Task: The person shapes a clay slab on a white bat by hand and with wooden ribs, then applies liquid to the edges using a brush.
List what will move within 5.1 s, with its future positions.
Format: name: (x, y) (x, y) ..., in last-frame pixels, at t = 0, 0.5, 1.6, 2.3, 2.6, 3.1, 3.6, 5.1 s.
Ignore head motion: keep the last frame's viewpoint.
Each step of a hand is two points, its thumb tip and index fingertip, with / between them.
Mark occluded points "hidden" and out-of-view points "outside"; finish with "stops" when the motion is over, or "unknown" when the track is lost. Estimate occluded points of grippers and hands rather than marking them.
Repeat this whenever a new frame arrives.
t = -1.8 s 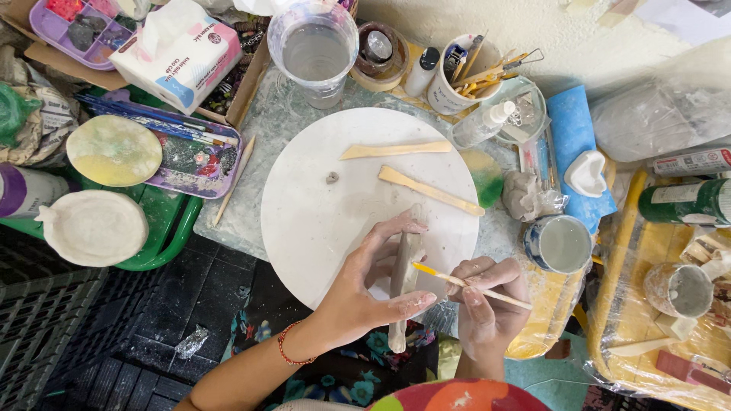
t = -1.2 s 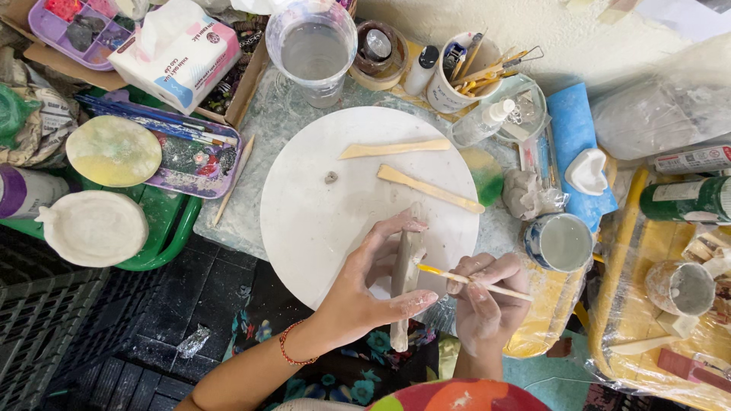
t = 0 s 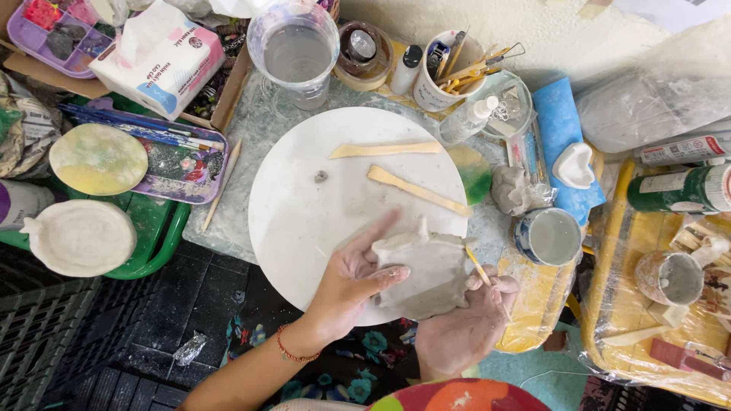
gray clay slab dish: (420, 275) (396, 297) (395, 293) (392, 281) (390, 278) (388, 277) (390, 276) (395, 277)
yellow-tipped thin wooden brush: (485, 280) (465, 305) (460, 305) (445, 317) (430, 289) (413, 283) (417, 283) (411, 289)
left hand: (406, 273)/(397, 214) (374, 320)/(422, 232) (373, 304)/(419, 238) (376, 297)/(407, 226) stops
right hand: (496, 296)/(492, 291) (477, 309)/(474, 303) (457, 303)/(468, 304) (434, 304)/(443, 309) (424, 289)/(443, 302) (405, 285)/(418, 299) (411, 284)/(422, 299) (403, 290)/(417, 306)

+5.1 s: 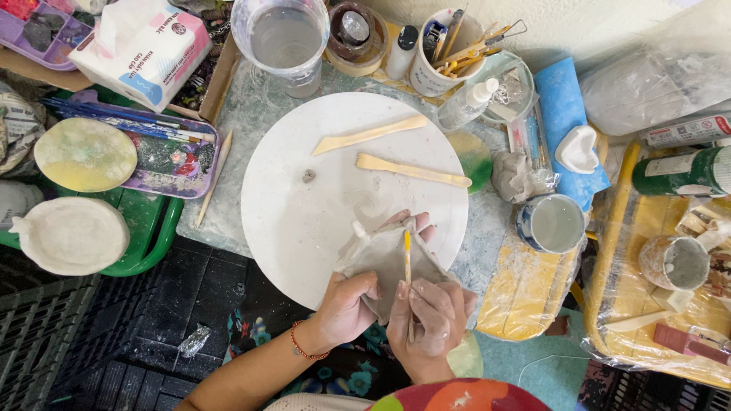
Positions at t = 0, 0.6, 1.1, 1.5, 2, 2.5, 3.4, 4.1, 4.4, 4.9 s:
gray clay slab dish: (392, 272) (391, 274) (391, 274) (392, 274) (392, 274) (393, 274) (387, 287) (379, 303) (378, 304) (384, 303)
yellow-tipped thin wooden brush: (409, 283) (418, 299) (422, 293) (413, 292) (415, 297) (423, 292) (449, 329) (466, 314) (458, 317) (425, 321)
left hand: (374, 292)/(406, 214) (378, 293)/(406, 220) (379, 296)/(406, 218) (378, 295)/(406, 217) (380, 293)/(405, 217) (380, 295)/(408, 219) (396, 295)/(403, 237) (389, 311)/(390, 260) (390, 316)/(381, 258) (407, 325)/(374, 269)
right hand: (401, 284)/(415, 301) (413, 303)/(423, 312) (417, 294)/(432, 307) (408, 292)/(420, 309) (409, 297)/(428, 314) (418, 293)/(432, 308) (445, 345)/(475, 348) (476, 323)/(488, 319) (467, 327)/(482, 323) (432, 346)/(436, 346)

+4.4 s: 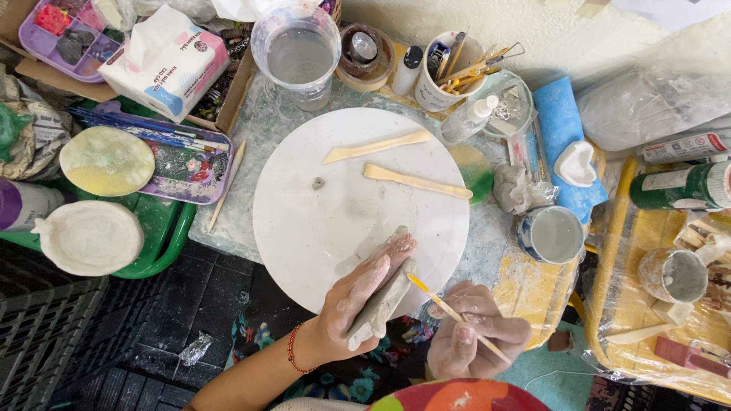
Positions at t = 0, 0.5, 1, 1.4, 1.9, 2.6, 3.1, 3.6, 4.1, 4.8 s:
gray clay slab dish: (383, 303) (388, 301) (391, 301) (391, 302) (389, 301) (394, 300) (389, 302) (394, 294) (386, 276) (405, 284)
yellow-tipped thin wooden brush: (459, 320) (427, 324) (433, 331) (425, 326) (430, 331) (426, 346) (444, 349) (514, 339) (494, 324) (499, 272)
left hand: (393, 316)/(386, 258) (409, 324)/(380, 267) (409, 313)/(386, 271) (410, 315)/(387, 272) (409, 317)/(381, 271) (396, 307)/(390, 276) (408, 321)/(378, 269) (405, 306)/(413, 253) (382, 266)/(396, 215) (362, 302)/(363, 262)
right hand: (468, 329)/(483, 326) (434, 349)/(437, 349) (435, 359)/(440, 345) (424, 354)/(430, 347) (434, 362)/(438, 349) (439, 348)/(451, 343) (451, 349)/(460, 347) (522, 351)/(523, 349) (480, 301)/(490, 307) (459, 277)/(483, 294)

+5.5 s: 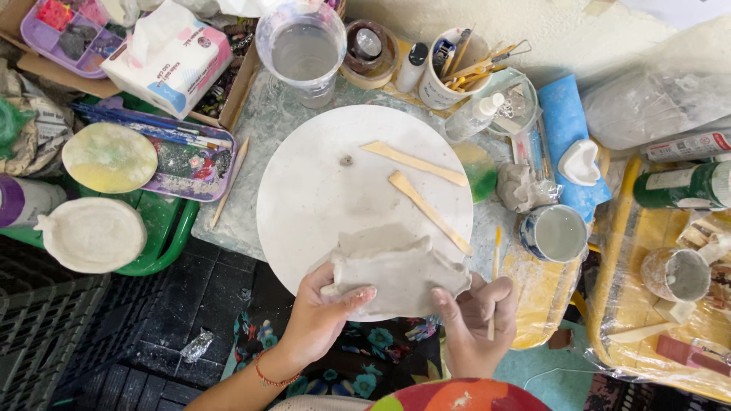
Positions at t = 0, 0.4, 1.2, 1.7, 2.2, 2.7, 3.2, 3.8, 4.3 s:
gray clay slab dish: (399, 276) (398, 286) (386, 286) (383, 311) (395, 333) (380, 263) (371, 250) (367, 298) (413, 344)
yellow-tipped thin wooden brush: (495, 283) (500, 280) (528, 273) (520, 288) (522, 292) (557, 298) (478, 274) (402, 235) (402, 235)
left hand: (368, 293)/(369, 263) (363, 293)/(362, 259) (353, 289)/(354, 255) (352, 323)/(342, 307) (362, 354)/(357, 340) (369, 301)/(363, 294) (356, 286)/(357, 276) (339, 319)/(323, 303) (361, 382)/(371, 323)
right hand: (439, 291)/(479, 306) (485, 285)/(489, 305) (478, 286)/(505, 292) (450, 311)/(493, 315) (452, 319)/(492, 319) (589, 355)/(537, 313) (472, 278)/(485, 274) (419, 290)/(446, 257) (446, 350)/(450, 329)

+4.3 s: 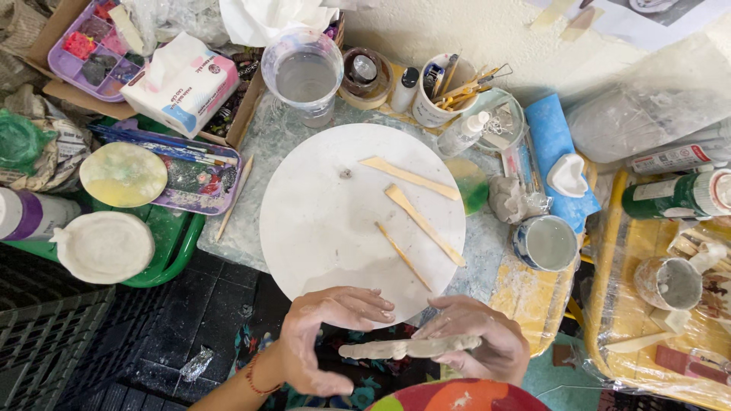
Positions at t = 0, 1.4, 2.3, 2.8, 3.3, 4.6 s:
gray clay slab dish: (409, 347) (372, 275) (386, 268) (366, 246) (352, 245) (341, 249)
left hand: (358, 383)/(367, 326) (364, 284)/(359, 268) (369, 339)/(380, 255) (226, 226)/(193, 196) (209, 167)/(214, 158) (283, 219)/(285, 204)
right hand: (441, 353)/(445, 333) (398, 290)/(406, 262) (417, 271)/(407, 258) (390, 239)/(399, 245) (366, 239)/(392, 226) (478, 227)/(439, 227)

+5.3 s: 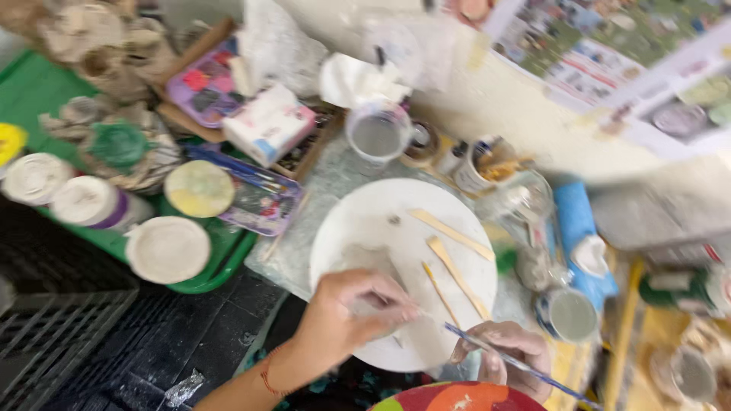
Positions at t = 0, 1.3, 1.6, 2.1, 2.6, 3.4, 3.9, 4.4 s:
blue-handled paintbrush: (508, 360) outside outside outside outside outside outside outside
left hand: (408, 313)/(407, 302) (519, 389)/(522, 397) (519, 392)/(522, 402) (528, 402)/(535, 399) (523, 406)/(522, 394) (509, 402)/(529, 375) (505, 405)/(526, 376) outside/(528, 373)
right hand: (494, 349)/(499, 329) outside outside outside outside outside outside outside

